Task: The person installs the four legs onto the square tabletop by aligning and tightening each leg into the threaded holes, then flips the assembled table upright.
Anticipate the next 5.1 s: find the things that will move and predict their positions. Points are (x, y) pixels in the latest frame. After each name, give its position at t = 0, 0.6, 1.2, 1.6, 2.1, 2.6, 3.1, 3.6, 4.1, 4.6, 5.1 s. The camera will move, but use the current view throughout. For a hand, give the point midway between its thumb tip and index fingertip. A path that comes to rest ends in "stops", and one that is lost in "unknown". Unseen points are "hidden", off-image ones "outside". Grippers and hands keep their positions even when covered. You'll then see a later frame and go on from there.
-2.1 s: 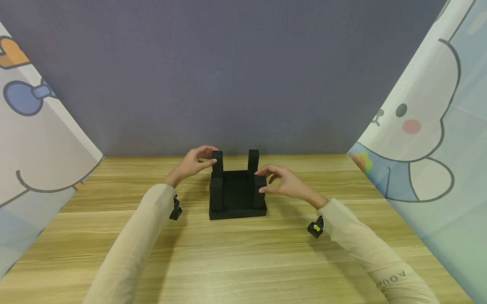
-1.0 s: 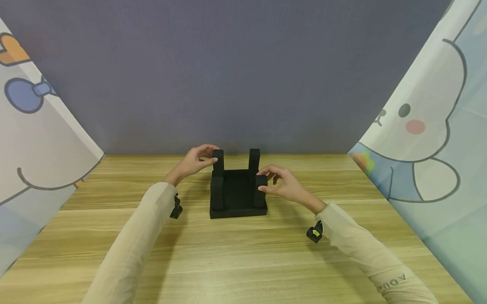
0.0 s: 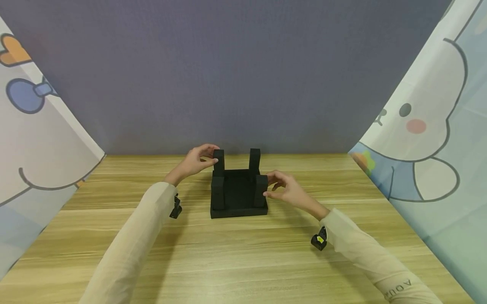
left hand: (215, 155) (215, 155) (209, 155) (209, 161) (210, 172) (212, 183) (211, 190) (212, 195) (212, 196) (212, 193) (212, 186)

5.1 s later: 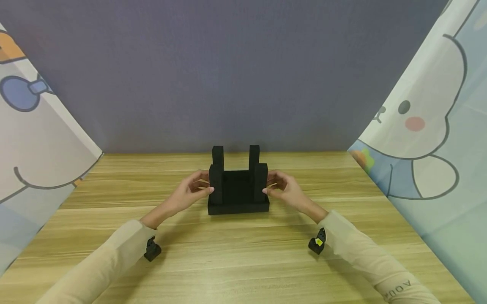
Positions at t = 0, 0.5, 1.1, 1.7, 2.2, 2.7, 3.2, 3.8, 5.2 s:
small black square table with four legs: (238, 185) (239, 183) (239, 182) (240, 181) (239, 180) (239, 177) (239, 175) (238, 174) (238, 170)
left hand: (210, 184) (211, 177) (210, 172) (209, 164) (209, 160) (209, 155) (210, 152) (209, 150) (208, 167)
right hand: (264, 186) (266, 179) (266, 174) (267, 167) (267, 162) (267, 158) (269, 160) (267, 166) (266, 160)

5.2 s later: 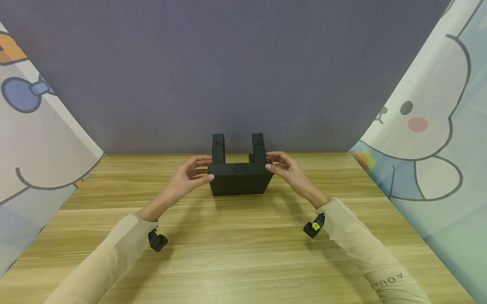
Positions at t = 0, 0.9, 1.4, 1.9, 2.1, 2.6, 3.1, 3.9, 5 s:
left hand: (209, 168) (209, 172) (209, 172) (209, 170) (210, 168) (209, 168) (209, 167) (210, 163) (207, 152)
right hand: (267, 160) (267, 164) (268, 172) (267, 172) (268, 170) (267, 170) (268, 170) (269, 167) (268, 156)

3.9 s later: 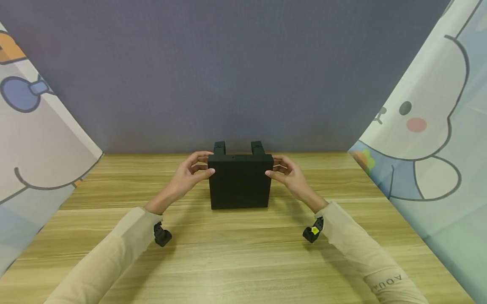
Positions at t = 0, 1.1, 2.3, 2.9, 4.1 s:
small black square table with four legs: (240, 178) (239, 176) (240, 171) (239, 168) (242, 173)
left hand: (210, 163) (207, 152) (208, 154) (207, 152) (209, 158)
right hand: (269, 167) (269, 156) (268, 154) (267, 157) (268, 159)

